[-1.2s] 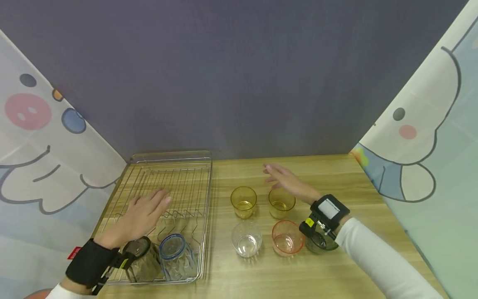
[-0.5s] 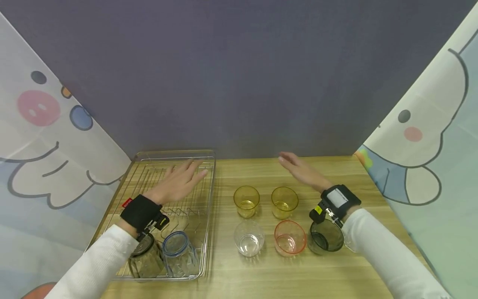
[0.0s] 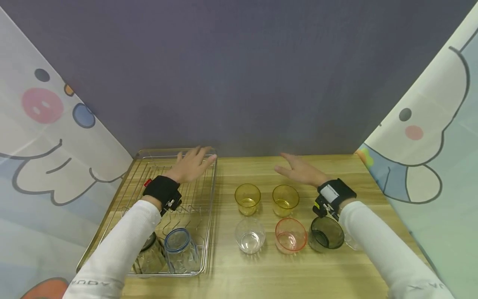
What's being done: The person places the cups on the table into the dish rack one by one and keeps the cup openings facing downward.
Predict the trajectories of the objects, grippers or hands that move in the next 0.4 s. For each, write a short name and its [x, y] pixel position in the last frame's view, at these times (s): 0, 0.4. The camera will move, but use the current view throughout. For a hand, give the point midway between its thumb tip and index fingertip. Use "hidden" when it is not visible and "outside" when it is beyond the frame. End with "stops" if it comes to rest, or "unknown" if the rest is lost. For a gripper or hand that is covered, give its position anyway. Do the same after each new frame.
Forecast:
left hand: [211, 152] [214, 139]
right hand: [278, 160] [272, 170]

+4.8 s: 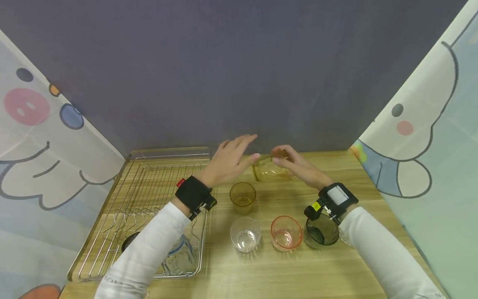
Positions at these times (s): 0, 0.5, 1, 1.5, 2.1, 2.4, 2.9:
yellow glass cup: [271, 168] [272, 167] [265, 170] [258, 169] [256, 169] [240, 162] [219, 156]
left hand: [258, 144] [270, 159] [258, 156] [247, 156] [244, 154] [229, 148] [205, 141]
right hand: [274, 156] [273, 153] [268, 156] [261, 158] [263, 154] [277, 147] [289, 143]

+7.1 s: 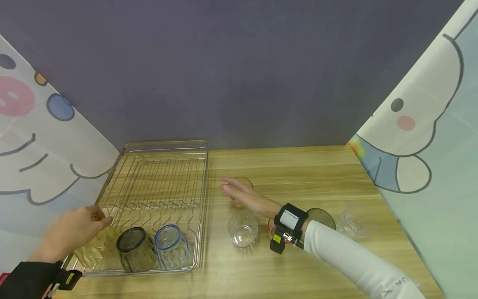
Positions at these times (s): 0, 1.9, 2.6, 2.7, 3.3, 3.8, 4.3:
yellow glass cup: [97, 243] hidden [94, 259] stops
right hand: [221, 184] [233, 175] [253, 153] [257, 149] [279, 137] [292, 133] [293, 135]

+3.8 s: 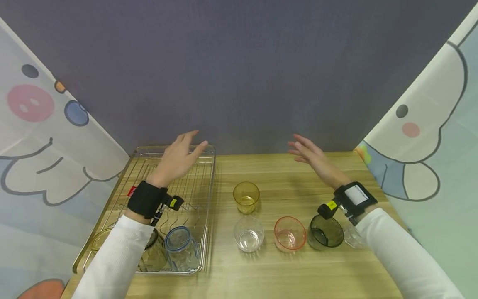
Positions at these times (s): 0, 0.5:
left hand: [198, 136] [210, 139]

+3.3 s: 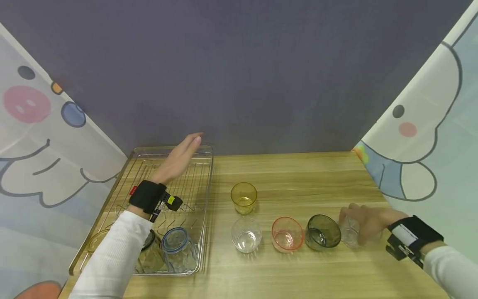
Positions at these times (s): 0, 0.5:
clear faceted glass cup: [358, 228] [356, 210]
left hand: [198, 135] [198, 122]
right hand: [360, 239] [356, 215]

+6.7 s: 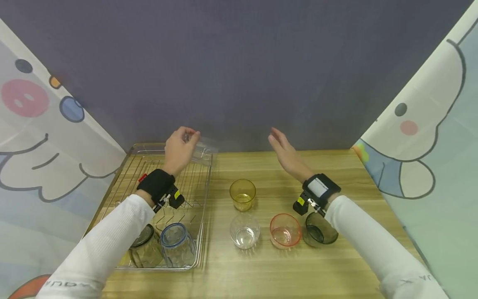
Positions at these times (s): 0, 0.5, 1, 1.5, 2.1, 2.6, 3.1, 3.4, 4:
clear faceted glass cup: [200, 149] [196, 153] [193, 161] [189, 174] [192, 185] [193, 189] stops
left hand: [194, 132] [197, 140] [193, 150] [193, 168] [195, 178] [198, 180] [198, 180] [198, 176] [198, 171]
right hand: [272, 130] [238, 137] [228, 152] [222, 163] [220, 171] [218, 175] [217, 176] [218, 174] [231, 158]

